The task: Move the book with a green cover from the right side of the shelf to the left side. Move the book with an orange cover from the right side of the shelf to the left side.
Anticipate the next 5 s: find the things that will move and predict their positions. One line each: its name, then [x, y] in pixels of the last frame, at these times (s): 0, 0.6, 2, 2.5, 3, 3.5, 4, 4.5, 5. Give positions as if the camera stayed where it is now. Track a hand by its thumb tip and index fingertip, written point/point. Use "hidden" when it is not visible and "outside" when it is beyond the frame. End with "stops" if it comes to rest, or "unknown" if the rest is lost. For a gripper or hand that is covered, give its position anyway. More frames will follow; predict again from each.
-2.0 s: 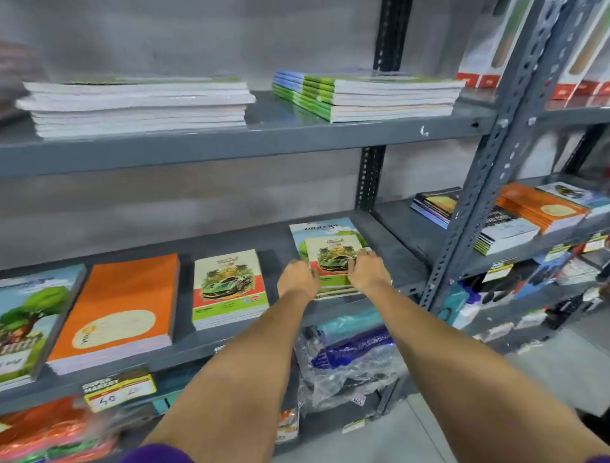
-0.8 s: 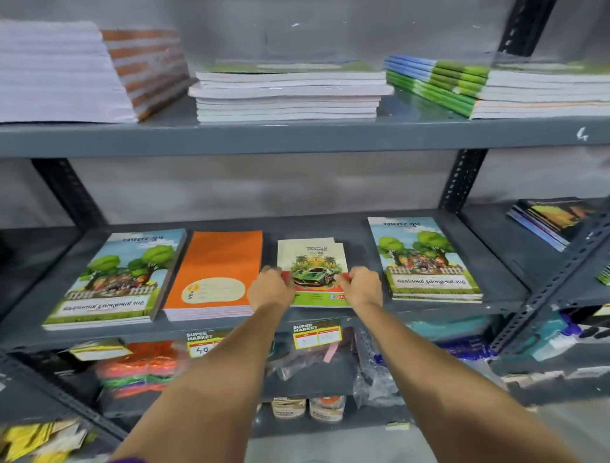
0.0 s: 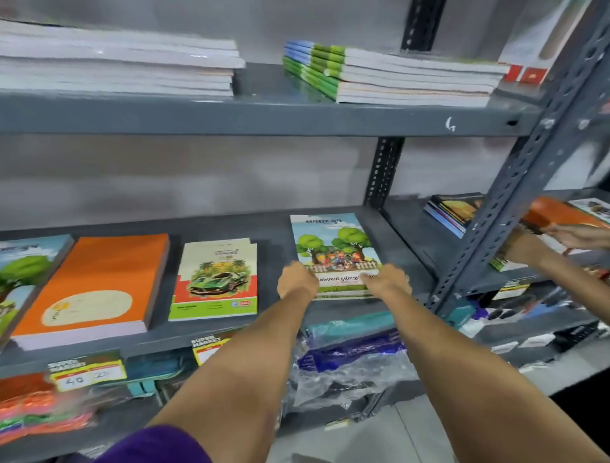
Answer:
book with green trees cover: [335, 253] [319, 245] [15, 302] [15, 296] stops
orange notebook: hidden [333, 270] [333, 270] [333, 270] [335, 259] [344, 264] [321, 263] [141, 255] [86, 289]
left hand: [309, 269]/[300, 275] [282, 249]/[273, 257] outside [62, 289]/[65, 288] [301, 271]/[292, 274] [313, 277]/[309, 287] [283, 265]/[277, 273] [78, 265]/[83, 276] [27, 305]/[24, 302]
right hand: [359, 275]/[380, 282] [365, 251]/[373, 256] outside [162, 286]/[157, 297] [354, 281]/[358, 289] [379, 291]/[388, 303] [354, 277]/[363, 283] [163, 268]/[178, 267] [117, 299]/[138, 310]

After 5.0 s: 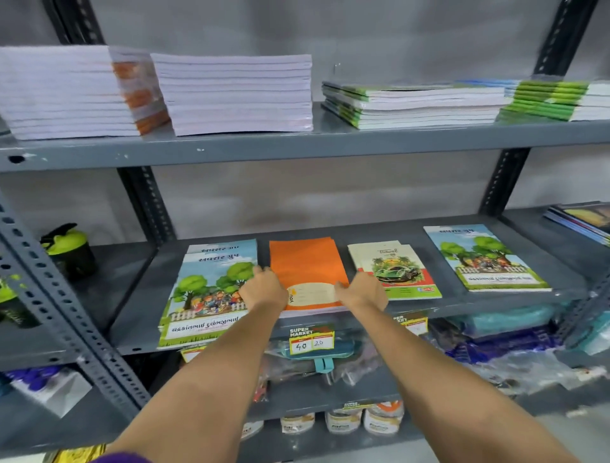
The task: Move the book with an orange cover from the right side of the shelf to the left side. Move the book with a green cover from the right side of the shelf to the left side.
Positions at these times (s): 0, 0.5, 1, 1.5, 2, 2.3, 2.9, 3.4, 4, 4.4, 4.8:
book with green trees cover: [481, 257] [481, 257] [478, 256] [485, 258] [366, 248] [271, 267] [215, 287] [215, 285] [209, 279] stops
left hand: [276, 282]/[268, 281] [389, 255]/[377, 250] [479, 265]/[452, 267] [454, 247]/[440, 247] [325, 248]/[316, 250] [214, 281]/[209, 278] [200, 320]/[181, 304] [194, 351]/[178, 290] [184, 337]/[181, 281] [183, 333]/[169, 293] [182, 337]/[167, 314]
right hand: [337, 280]/[350, 289] [449, 264]/[454, 269] [520, 270]/[535, 278] [522, 264]/[528, 282] [402, 249]/[409, 263] [294, 266]/[305, 281] [217, 301]/[253, 289] [225, 343]/[244, 275] [225, 327]/[239, 281] [225, 329]/[248, 305] [225, 329]/[251, 304]

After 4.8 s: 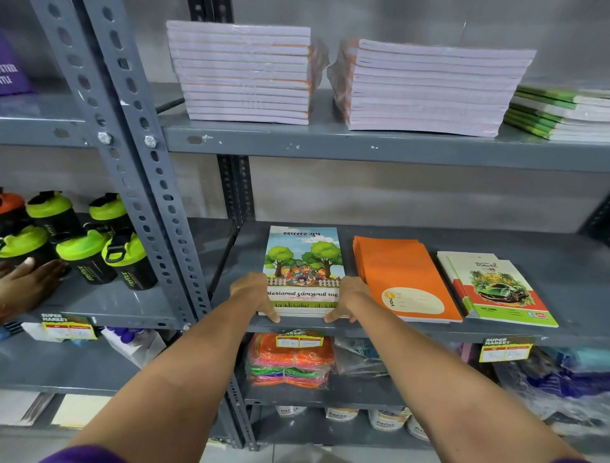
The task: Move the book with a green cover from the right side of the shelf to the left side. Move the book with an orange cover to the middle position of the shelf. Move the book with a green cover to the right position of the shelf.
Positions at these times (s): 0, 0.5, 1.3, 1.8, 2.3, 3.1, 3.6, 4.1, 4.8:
orange notebook: [405, 277] [405, 277] [405, 277] [405, 277] [405, 277] [404, 275] [404, 272] [406, 272] [419, 273]
left hand: [281, 325]/[263, 298] [277, 325]/[262, 305] [280, 271]/[272, 286] [269, 261]/[263, 290] [300, 265]/[287, 262] [402, 325]/[376, 271] [390, 323]/[367, 267] [391, 324]/[363, 265] [423, 309]/[383, 268]
right hand: [322, 323]/[343, 300] [322, 322]/[342, 303] [324, 290]/[333, 294] [337, 283]/[340, 294] [358, 273]/[362, 271] [434, 328]/[433, 277] [438, 327]/[430, 279] [433, 326]/[439, 282] [475, 309]/[475, 276]

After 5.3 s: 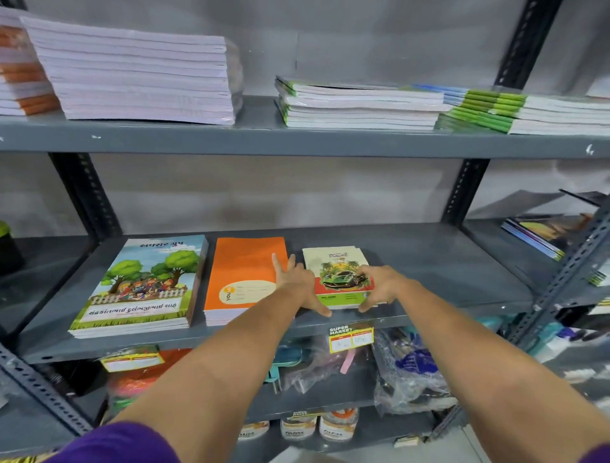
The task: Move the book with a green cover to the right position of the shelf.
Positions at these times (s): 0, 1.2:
right hand: [358, 315]/[356, 273] [365, 314]/[374, 293]

